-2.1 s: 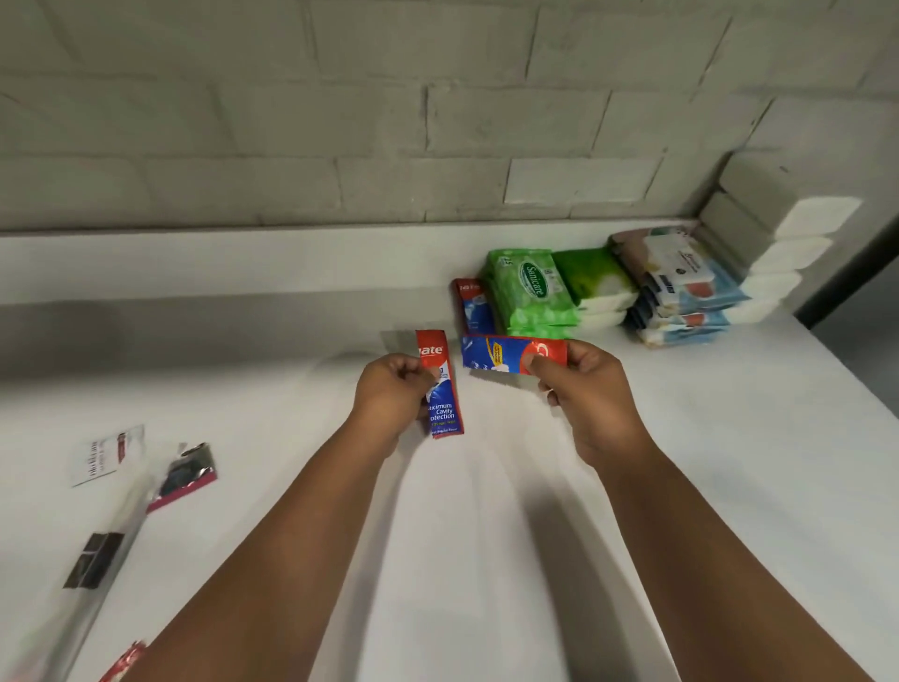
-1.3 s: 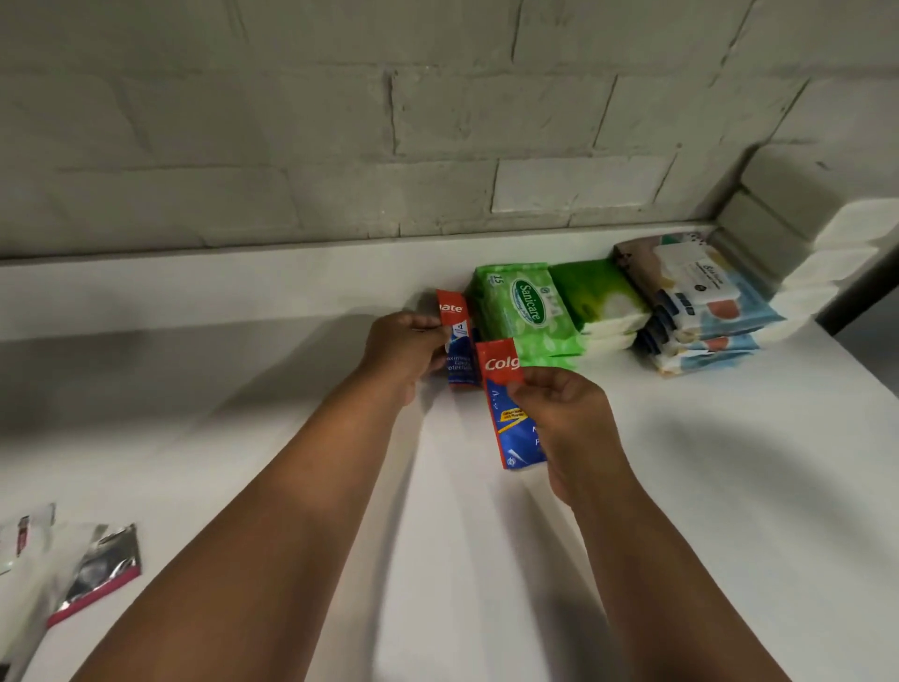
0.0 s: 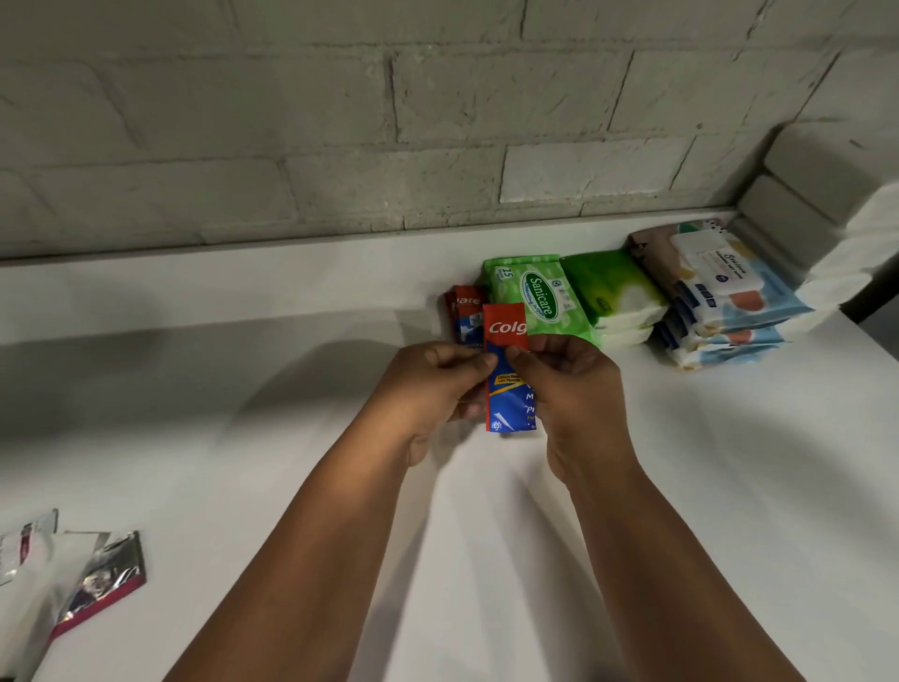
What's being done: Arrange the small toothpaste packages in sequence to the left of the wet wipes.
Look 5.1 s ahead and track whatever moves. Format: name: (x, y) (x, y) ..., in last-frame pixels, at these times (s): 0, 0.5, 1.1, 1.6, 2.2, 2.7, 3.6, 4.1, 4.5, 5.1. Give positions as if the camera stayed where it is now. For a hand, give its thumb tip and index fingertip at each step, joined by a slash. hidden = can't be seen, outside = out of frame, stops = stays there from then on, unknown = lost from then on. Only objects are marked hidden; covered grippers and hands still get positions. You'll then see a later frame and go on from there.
red and blue Colgate toothpaste sachet: (508, 368) (470, 317) (471, 324) (469, 325) (469, 325) (469, 325) (469, 325) (469, 325) (469, 325) hidden
red and blue Colgate toothpaste sachet: outside outside outside outside outside outside outside (107, 640) (277, 519) (465, 349)
left hand: (493, 359)/(493, 364) (459, 310)/(450, 307) (458, 318)/(450, 324) (443, 322)/(441, 346) (174, 465)/(176, 477) outside outside outside (219, 555)/(226, 545) (454, 385)/(452, 380)
right hand: (510, 350)/(517, 345) (501, 383)/(493, 386) (474, 369)/(483, 377) (457, 380)/(472, 383) (223, 512)/(250, 518) outside outside (47, 648)/(100, 573) (265, 615)/(259, 636) (496, 418)/(489, 430)

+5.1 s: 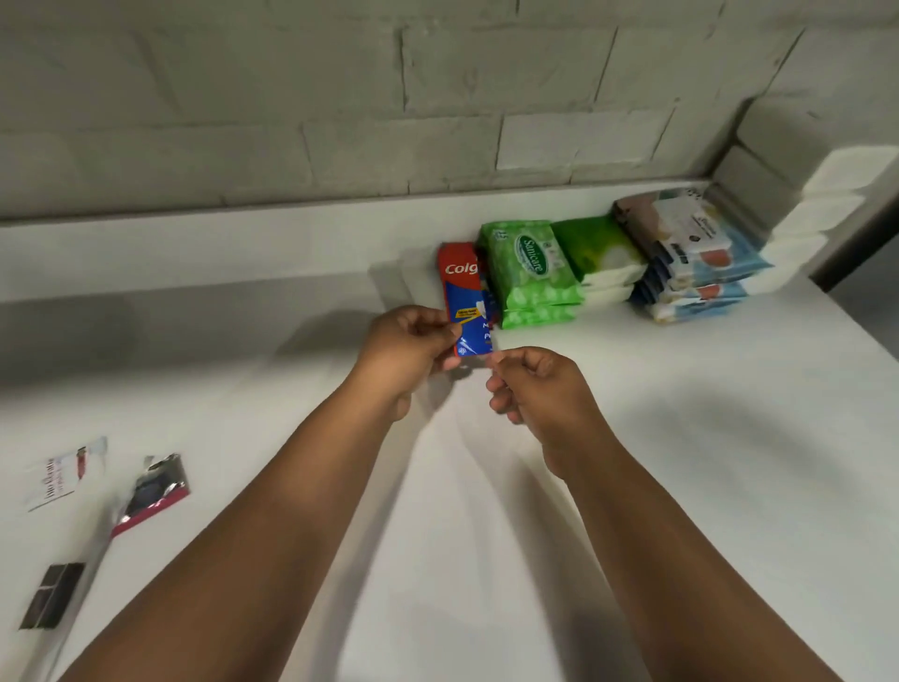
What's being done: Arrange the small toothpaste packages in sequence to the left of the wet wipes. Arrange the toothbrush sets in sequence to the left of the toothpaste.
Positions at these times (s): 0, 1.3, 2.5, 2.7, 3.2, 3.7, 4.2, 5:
toothbrush set in translucent sleeve: (53, 595) (53, 595) (76, 590) (57, 602) outside outside outside outside
left hand: (457, 329)/(455, 324) (451, 284)/(451, 298) (74, 571)/(34, 566) (72, 579)/(31, 579) outside outside outside outside
right hand: (494, 355)/(487, 366) (500, 358)/(495, 369) (117, 550)/(113, 564) (87, 568)/(81, 594) outside outside outside outside

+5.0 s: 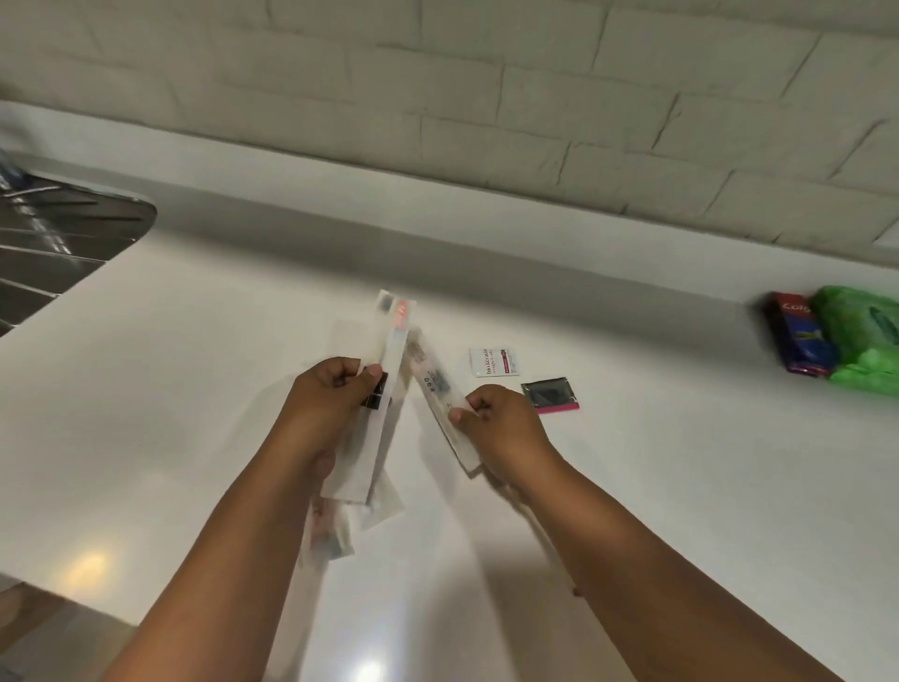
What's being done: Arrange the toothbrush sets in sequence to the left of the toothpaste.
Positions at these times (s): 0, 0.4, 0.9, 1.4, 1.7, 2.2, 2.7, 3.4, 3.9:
toothbrush set in translucent sleeve: (374, 395) (548, 389) (723, 368) (768, 359) stops
toothbrush set in translucent sleeve: (445, 402) (639, 393) (823, 414) (880, 405) (885, 407) (880, 404) (828, 374) (739, 375) (738, 351)
left hand: (380, 366)/(379, 378) (551, 363)/(548, 369) (725, 353)/(716, 354) (778, 344)/(753, 347) (779, 346)/(749, 324) (780, 364)/(763, 343) (748, 333)/(735, 349) (732, 361)/(731, 368) (745, 339)/(725, 337)
right hand: (451, 408)/(459, 416) (641, 419)/(646, 433) (814, 455)/(822, 474) (872, 452)/(869, 464) (874, 450)/(875, 462) (873, 444)/(870, 455) (832, 415)/(836, 430) (776, 409)/(774, 413) (794, 398)/(783, 384)

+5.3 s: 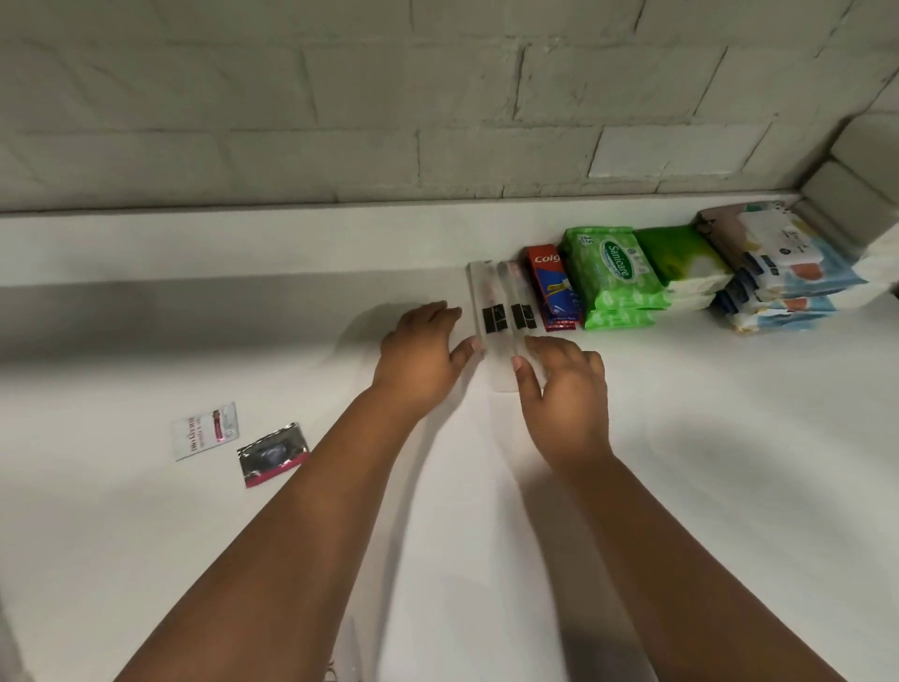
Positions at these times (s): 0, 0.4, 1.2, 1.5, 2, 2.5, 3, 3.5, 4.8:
toothbrush set in translucent sleeve: hidden outside outside outside outside (78, 530) (379, 419) (480, 388) (461, 332)
toothbrush set in translucent sleeve: hidden outside outside outside outside (18, 611) (337, 457) (421, 425) (419, 445)
left hand: (474, 337)/(455, 306) (350, 384)/(325, 348) outside outside outside (22, 600)/outside (344, 452)/(318, 466) (423, 392)/(402, 382) (470, 354)/(453, 332)
right hand: (522, 358)/(527, 343) (367, 412)/(378, 376) outside/(9, 635) outside outside (72, 597)/(110, 604) (368, 471)/(404, 487) (473, 431)/(508, 453) (501, 374)/(504, 358)

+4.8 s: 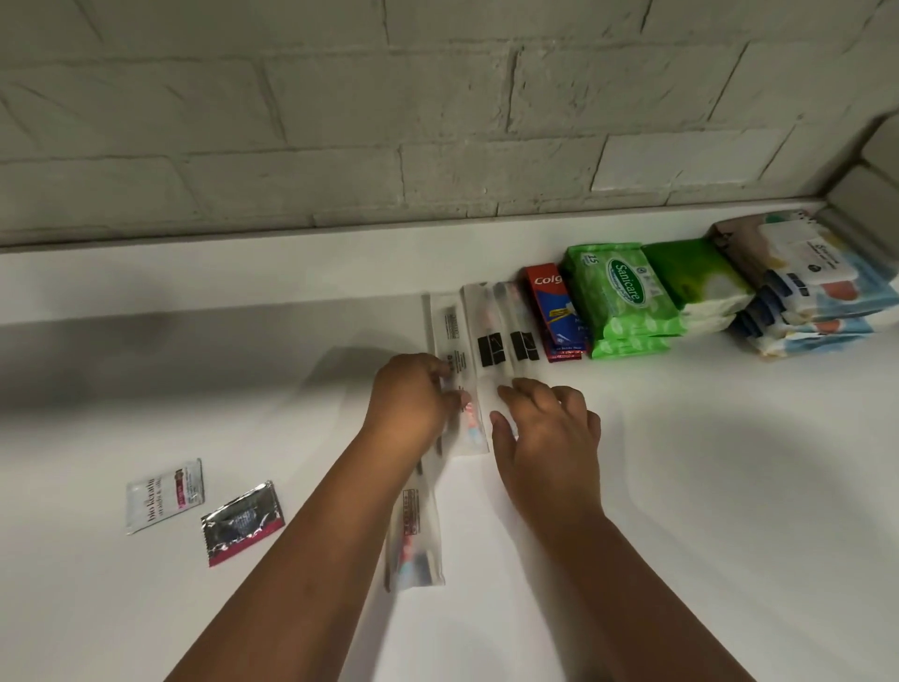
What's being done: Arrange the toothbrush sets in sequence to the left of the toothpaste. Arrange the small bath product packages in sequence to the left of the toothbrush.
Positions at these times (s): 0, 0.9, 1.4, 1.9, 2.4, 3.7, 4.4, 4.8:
toothbrush set in translucent sleeve: (413, 499) (412, 472) (404, 490) (374, 487) (419, 422) (427, 358) stops
left hand: (467, 393)/(448, 367) (395, 450)/(376, 466) (394, 508)/(390, 518) (355, 478)/(359, 473) (407, 408)/(404, 406) (429, 344)/(418, 350) (398, 361)/(380, 380) (186, 474)/(190, 482)
right hand: (503, 417)/(505, 396) (486, 435)/(485, 438) (426, 511)/(413, 521) (384, 487)/(369, 476) (388, 436)/(417, 457) (465, 411)/(459, 393) (465, 410)/(463, 395) (312, 512)/(302, 483)

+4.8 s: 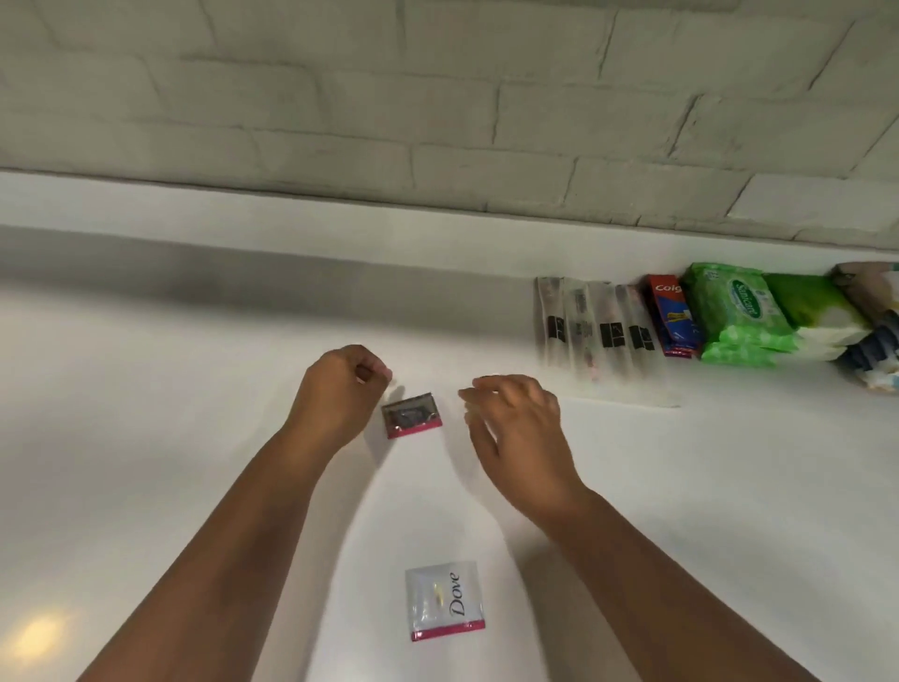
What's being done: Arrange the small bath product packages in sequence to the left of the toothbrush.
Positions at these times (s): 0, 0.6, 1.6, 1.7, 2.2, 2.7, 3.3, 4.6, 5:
silver sachet with pink edge: (412, 415) (392, 421) (318, 403) (310, 398) (310, 395) (443, 390) (654, 393) (700, 365) (691, 380)
small white sachet with pink print: (353, 387) (353, 387) (353, 387) (350, 387) (366, 396) (506, 403) (725, 398) (712, 395) hidden
left hand: (384, 369)/(386, 375) (350, 424)/(354, 432) (301, 382)/(304, 382) (293, 376)/(299, 375) (293, 373)/(294, 374) (432, 387)/(426, 370) (643, 393)/(635, 382) (691, 365)/(680, 358) (673, 376)/(666, 368)
right hand: (476, 413)/(463, 395) (398, 431)/(395, 428) (383, 387)/(375, 385) (363, 386)/(363, 371) (363, 390)/(369, 380) (515, 397)/(513, 399) (726, 399)/(733, 401) (715, 379)/(719, 382) (709, 390)/(715, 389)

